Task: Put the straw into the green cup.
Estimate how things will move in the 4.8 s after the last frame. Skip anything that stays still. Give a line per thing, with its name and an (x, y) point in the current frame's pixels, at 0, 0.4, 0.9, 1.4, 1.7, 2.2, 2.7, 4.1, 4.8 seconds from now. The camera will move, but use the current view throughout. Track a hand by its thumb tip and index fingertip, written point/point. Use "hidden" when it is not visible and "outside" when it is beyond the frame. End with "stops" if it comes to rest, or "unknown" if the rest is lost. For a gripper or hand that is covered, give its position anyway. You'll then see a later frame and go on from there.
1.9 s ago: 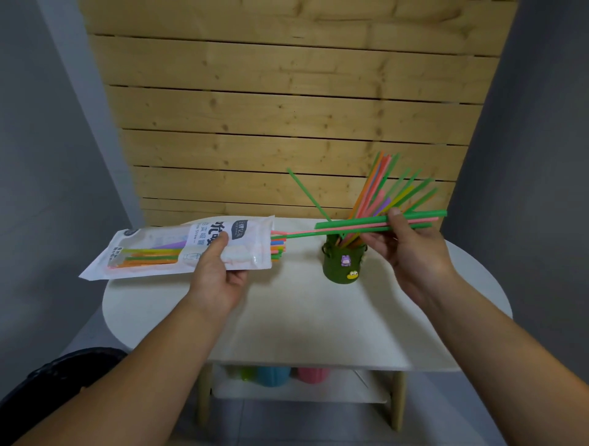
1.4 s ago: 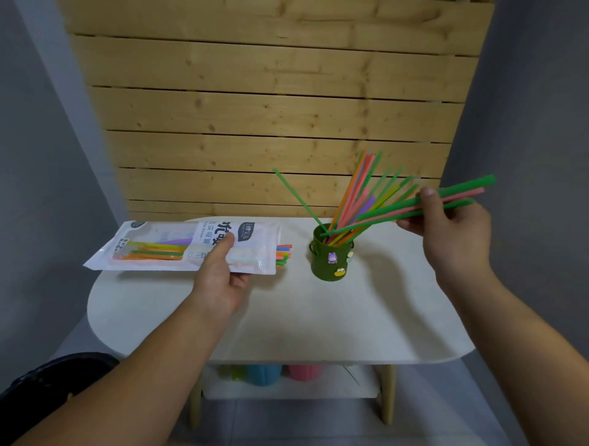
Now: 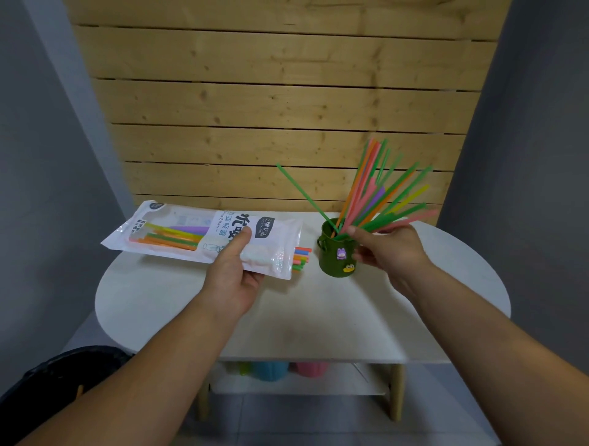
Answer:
white plastic straw packet: (207, 237) (207, 238) (211, 233) (204, 234) (197, 235) (200, 234) (203, 236) (178, 241) (183, 240)
bunch of red, blue, yellow and pink straws: hidden hidden (305, 252) (304, 248) (310, 241) (310, 242) (314, 235) (428, 223) (380, 207)
left hand: (256, 228)/(250, 221) (256, 227)/(249, 220) (260, 225)/(251, 219) (254, 224)/(246, 219) (249, 224)/(240, 217) (250, 222)/(240, 216) (251, 223)/(244, 217) (235, 225)/(225, 223) (238, 227)/(230, 222)
right hand: (347, 230)/(356, 228) (320, 251)/(331, 258) (311, 249)/(309, 250) (315, 244)/(318, 243) (324, 244)/(324, 239) (305, 230)/(296, 238) (312, 222)/(306, 223) (453, 208)/(442, 212) (377, 199)/(374, 206)

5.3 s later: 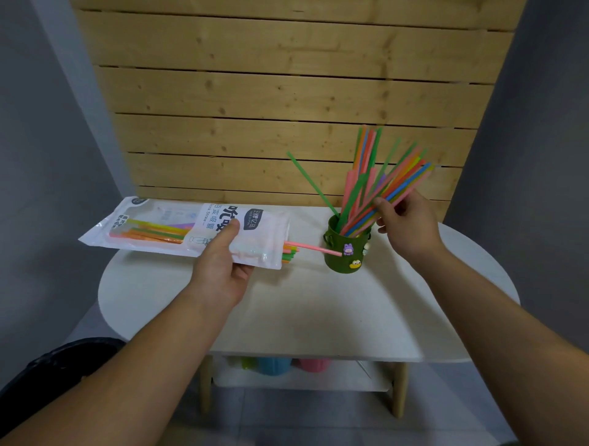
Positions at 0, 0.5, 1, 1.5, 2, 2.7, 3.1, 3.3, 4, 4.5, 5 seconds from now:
white plastic straw packet: (190, 231) (191, 230) (202, 211) (212, 217) (211, 220) (219, 219) (213, 219) (210, 218) (214, 223) (210, 226) (178, 234)
bunch of pink and yellow straws: hidden hidden (304, 253) (320, 243) (317, 240) (324, 248) (325, 243) (325, 243) (323, 233) (336, 231) (353, 232)
left hand: (244, 220)/(236, 214) (246, 218)/(237, 213) (258, 210)/(251, 202) (262, 215)/(256, 206) (256, 216)/(249, 209) (265, 220)/(255, 210) (261, 218)/(252, 209) (258, 217)/(250, 208) (257, 217)/(252, 208) (256, 218)/(253, 211) (230, 216)/(224, 215)
right hand: (378, 197)/(379, 200) (362, 276)/(373, 273) (307, 246)/(300, 254) (322, 243)/(320, 236) (339, 237)/(333, 241) (326, 240)/(324, 235) (334, 240)/(335, 239) (331, 239)/(341, 232) (319, 219)/(316, 224) (344, 221)/(336, 217) (378, 220)/(369, 220)

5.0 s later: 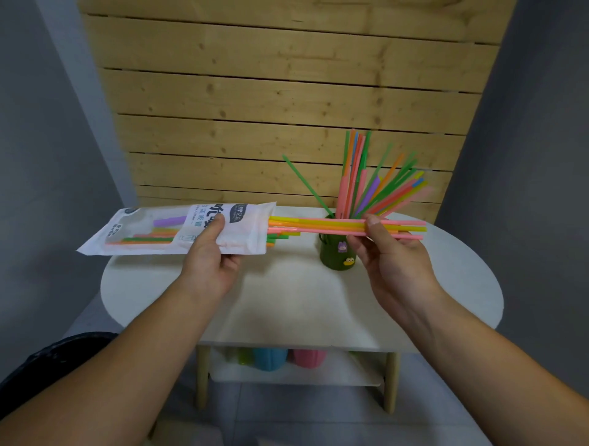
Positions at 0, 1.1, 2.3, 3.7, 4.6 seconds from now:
white plastic straw packet: (180, 230) (200, 228) (207, 230) (211, 222) (210, 225)
bunch of pink and yellow straws: (346, 227) (431, 210) (385, 196) (389, 200) (389, 200)
bunch of yellow, orange and pink straws: hidden hidden hidden (304, 245) (319, 235)
left hand: (230, 213)/(224, 212) (250, 218)/(245, 215) (250, 223)/(246, 217) (256, 219)/(251, 213) (253, 218)/(247, 211)
right hand: (370, 218)/(362, 217) (453, 194)/(443, 196) (375, 195)/(372, 207) (314, 248)/(312, 245) (315, 225)/(307, 226)

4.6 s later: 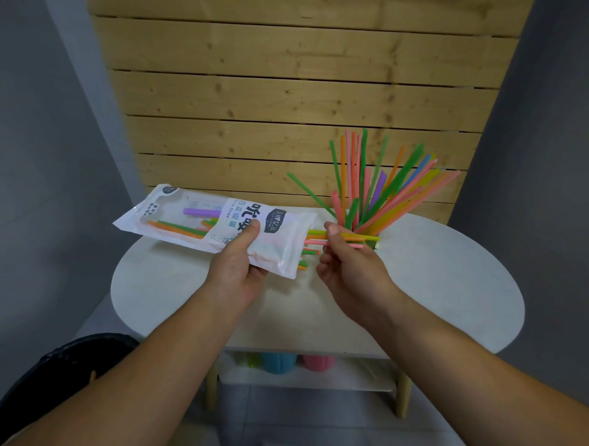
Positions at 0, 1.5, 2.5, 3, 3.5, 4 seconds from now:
white plastic straw packet: (219, 228) (207, 233) (214, 231) (215, 230) (214, 224) (216, 225)
bunch of yellow, orange and pink straws: (331, 239) (446, 206) (400, 205) (395, 213) stops
right hand: (326, 228)/(318, 229) (473, 188)/(461, 194) (383, 205)/(380, 219) (371, 227)/(388, 228) (309, 250)/(306, 254) (304, 262)/(305, 257)

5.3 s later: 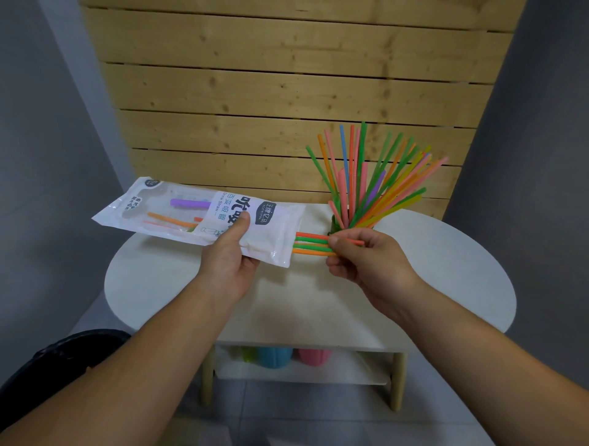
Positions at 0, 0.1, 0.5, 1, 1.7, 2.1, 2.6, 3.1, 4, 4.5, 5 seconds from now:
white plastic straw packet: (203, 219) (202, 219) (203, 221) (202, 222) (202, 224) (197, 225) (181, 230) (180, 231) (188, 231) (172, 231) (179, 229)
bunch of green, orange and red straws: (314, 244) (315, 242) (320, 243) (319, 235) (324, 233) (328, 233) (374, 228) (406, 220) (393, 227) (442, 211) (427, 211)
left hand: (254, 213)/(246, 207) (253, 213)/(245, 207) (250, 212)/(242, 206) (250, 213)/(242, 207) (249, 216)/(241, 212) (244, 216)/(235, 213) (235, 219)/(229, 217) (235, 221)/(227, 219) (245, 223)/(235, 219) (234, 222)/(224, 220) (239, 222)/(229, 219)
right hand: (330, 240)/(329, 241) (332, 238)/(330, 237) (303, 237)/(300, 236) (317, 223)/(310, 223) (319, 216)/(316, 219) (337, 214)/(329, 212) (406, 208)/(389, 214) (438, 203)/(422, 206) (424, 208)/(411, 215) (473, 190)/(461, 204) (429, 193)/(420, 206)

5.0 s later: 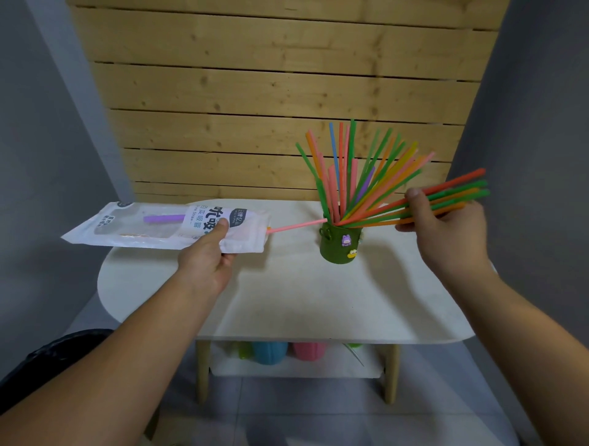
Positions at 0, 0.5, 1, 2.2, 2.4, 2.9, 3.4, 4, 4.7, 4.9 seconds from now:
white plastic straw packet: (171, 227) (176, 225) (181, 224) (211, 164) (195, 159) (222, 163) (219, 179) (187, 160) (188, 193) (205, 203)
bunch of green, orange and red straws: (412, 204) (382, 198) (380, 196) stops
bunch of purple, orange and pink straws: (218, 223) (216, 231) (221, 229) (252, 214) (245, 217) (258, 222) (264, 231) (271, 230) (299, 217) (313, 220)
left hand: (231, 219)/(222, 216) (233, 223)/(222, 218) (237, 220)/(228, 215) (278, 214)/(269, 192) (270, 207)/(262, 189) (275, 208)/(273, 190) (271, 200)/(275, 194) (275, 215)/(267, 187) (253, 207)/(247, 190) (262, 215)/(257, 200)
right hand: (415, 187)/(406, 200) (369, 196)/(373, 199) (358, 205)/(368, 206) (324, 228)/(291, 232) (317, 226)/(288, 237) (312, 228)/(293, 243) (311, 227)/(294, 247) (305, 226)/(295, 240) (331, 211)/(330, 215) (317, 213)/(316, 211)

